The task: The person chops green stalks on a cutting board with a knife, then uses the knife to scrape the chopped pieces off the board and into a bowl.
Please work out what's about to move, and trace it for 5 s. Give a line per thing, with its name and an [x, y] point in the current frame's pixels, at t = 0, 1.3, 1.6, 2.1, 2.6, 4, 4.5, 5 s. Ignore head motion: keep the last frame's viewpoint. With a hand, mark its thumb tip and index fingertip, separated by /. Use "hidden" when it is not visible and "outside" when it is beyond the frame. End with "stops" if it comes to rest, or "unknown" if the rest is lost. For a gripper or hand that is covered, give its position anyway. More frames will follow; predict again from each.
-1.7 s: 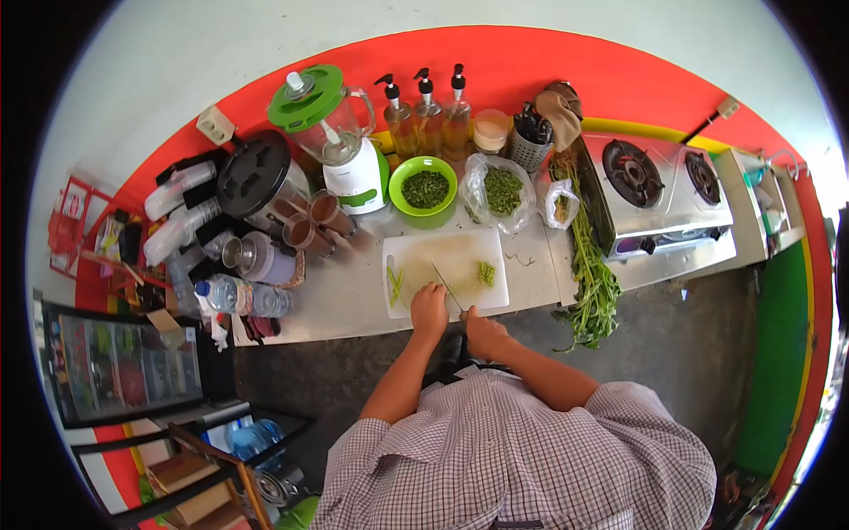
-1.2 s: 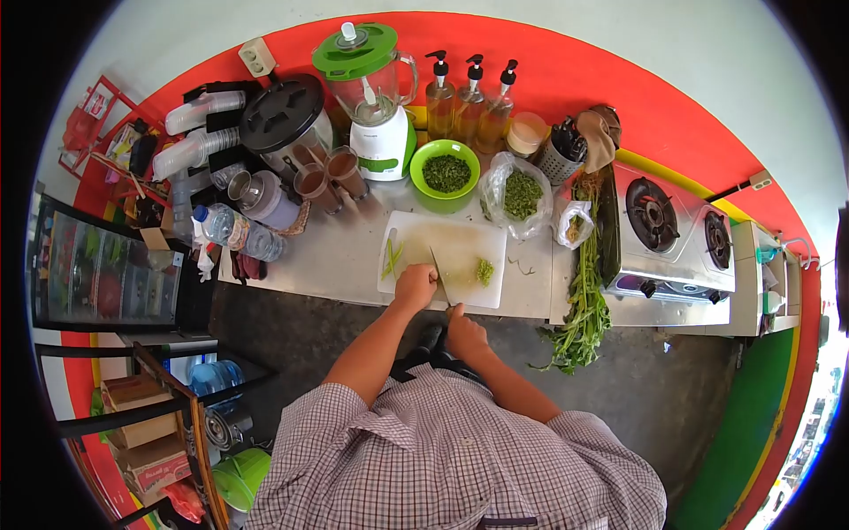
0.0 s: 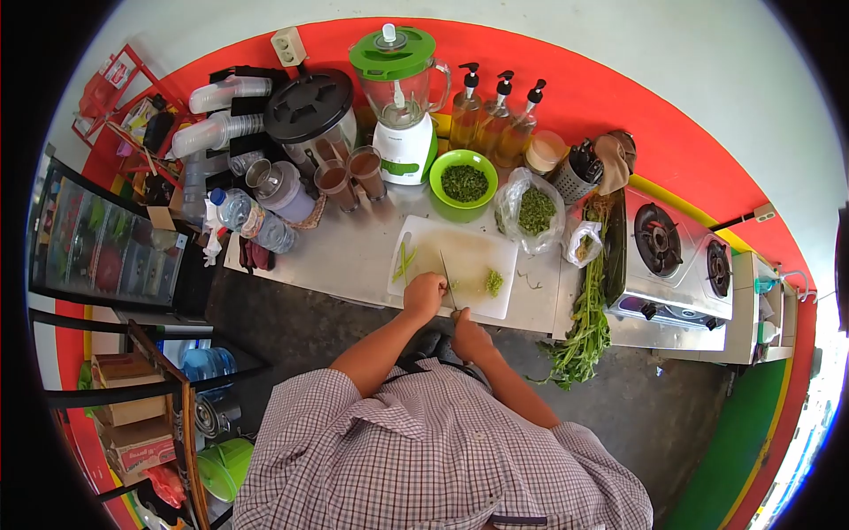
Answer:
kitchen knife: [451, 290] [484, 296] [474, 297] [469, 299] [467, 294] stops
left hand: [443, 290]/[443, 288] [437, 295]/[435, 291] [450, 288]/[449, 286] stops
right hand: [457, 339]/[468, 317] [484, 327]/[494, 323] [476, 327]/[484, 326] [476, 324]/[478, 336] [470, 318]/[476, 334] stops

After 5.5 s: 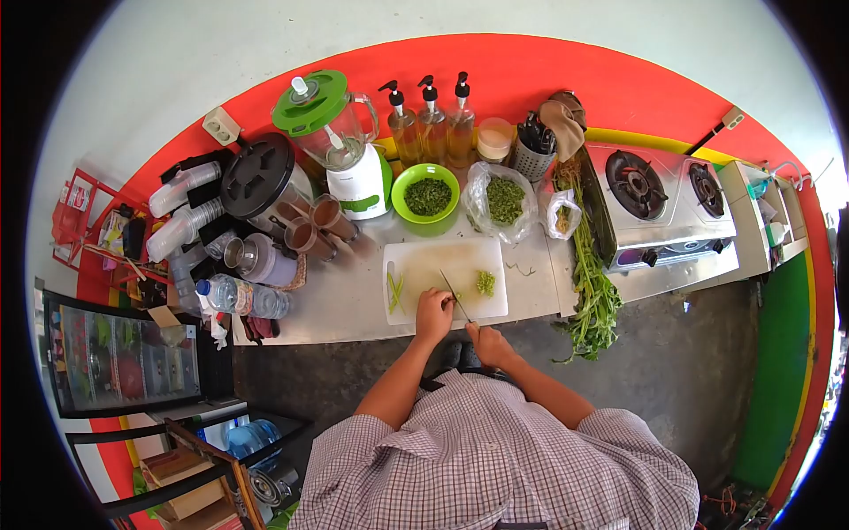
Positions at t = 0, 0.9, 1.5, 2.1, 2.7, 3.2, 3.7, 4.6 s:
kitchen knife: [459, 305] [464, 310] [454, 306] [443, 308] [481, 301] [506, 308] [455, 299] [450, 297]
thin green stalks: [397, 293] [397, 293] [397, 287] [390, 286] [389, 290] [389, 287] [394, 280] [419, 279]
left hand: [452, 302]/[451, 300] [439, 307]/[439, 305] [397, 301]/[390, 297] [384, 298]/[383, 297] [391, 296]/[386, 294] [391, 294]/[386, 285] [391, 288]/[386, 290] [417, 288]/[414, 284]
right hand: [468, 326]/[480, 339] [476, 330]/[488, 340] [471, 330]/[484, 332] [462, 329]/[474, 330] [497, 325]/[506, 331] [517, 331]/[523, 337] [472, 323]/[482, 327] [465, 321]/[474, 327]

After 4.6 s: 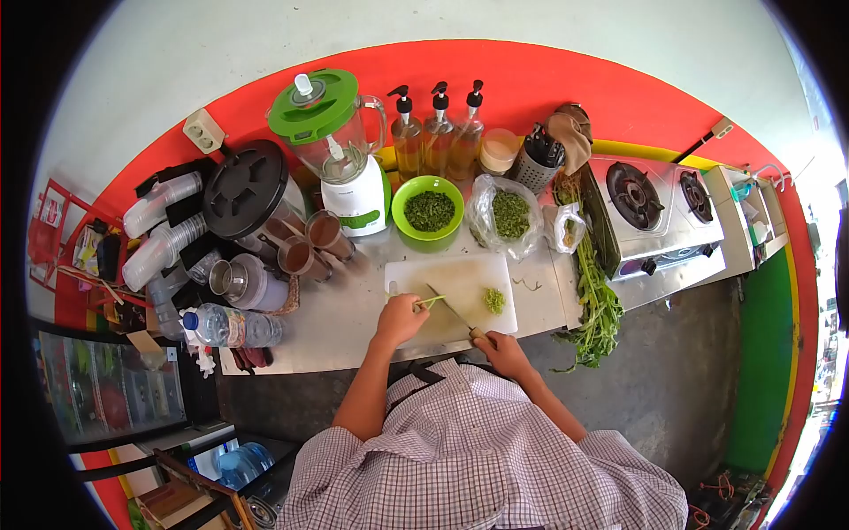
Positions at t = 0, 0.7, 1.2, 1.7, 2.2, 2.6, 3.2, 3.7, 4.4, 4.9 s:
kitchen knife: [459, 317] [485, 313] [484, 313] [495, 318] [511, 328] [485, 327] [476, 314] [482, 320] stops
thin green stalks: [428, 301] [453, 302] [483, 318] [480, 303] [460, 299] [433, 303] [453, 309] [453, 310] stops
left hand: [426, 310]/[422, 306] [453, 304]/[446, 301] [483, 323]/[476, 320] [478, 307]/[471, 308] [453, 302]/[453, 309] [432, 307]/[428, 308] [457, 312]/[457, 307] [457, 313]/[458, 310] stops
right hand: [477, 341]/[485, 346] [498, 341]/[507, 335] [501, 343]/[511, 331] [513, 348]/[523, 336] [518, 353]/[526, 345] [501, 354]/[505, 348] [487, 345]/[494, 332] [490, 349]/[497, 338] [481, 356]/[495, 345] [482, 352]/[497, 343]

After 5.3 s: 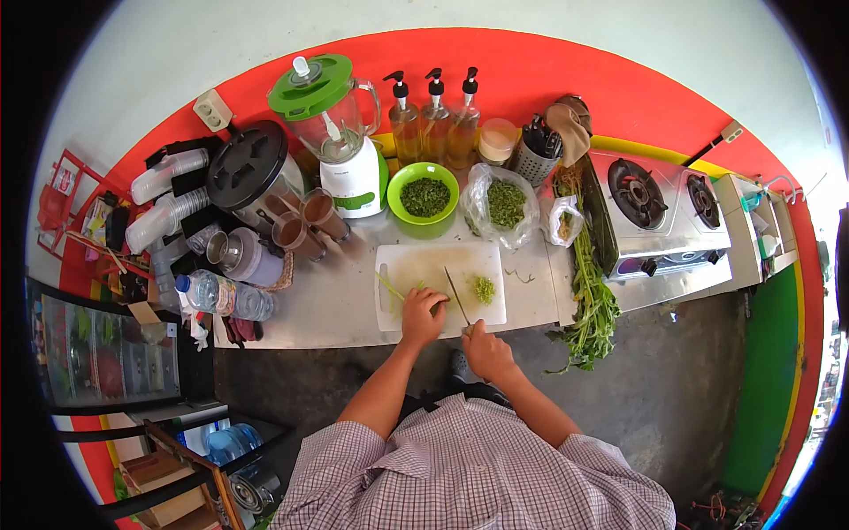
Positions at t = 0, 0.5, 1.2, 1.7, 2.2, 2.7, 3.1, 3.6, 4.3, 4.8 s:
right hand: [464, 339]/[480, 333] [462, 343]/[477, 335] [459, 341]/[476, 335] [461, 340]/[476, 330] [468, 351]/[478, 335] [466, 351]/[476, 337] [462, 351]/[474, 337] [453, 359]/[469, 341] [461, 351]/[476, 332] [475, 341]/[490, 328]

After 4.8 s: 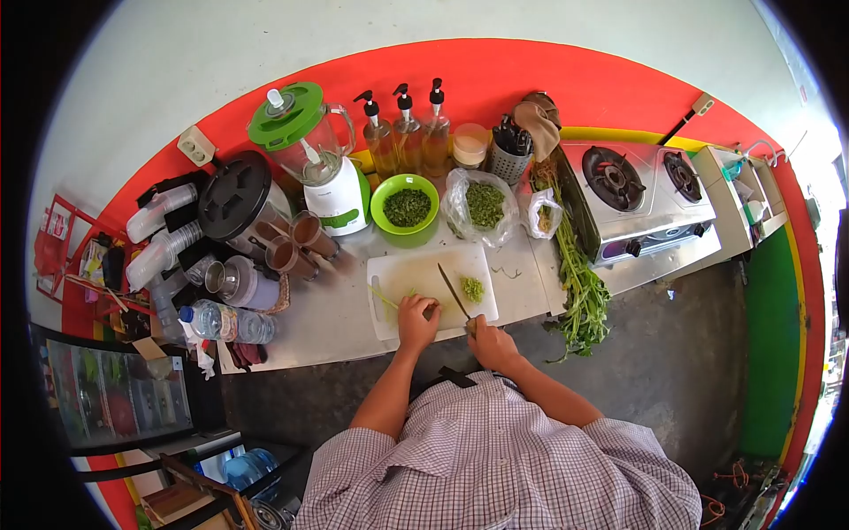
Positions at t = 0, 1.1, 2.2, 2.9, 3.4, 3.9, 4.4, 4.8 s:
thin green stalks: [435, 306] [412, 305] [446, 298] [445, 298] stops
left hand: [439, 308]/[436, 306] [417, 299]/[415, 296] [444, 302]/[445, 300] [441, 301]/[443, 299] [441, 302]/[443, 301] [441, 303]/[441, 302] stops

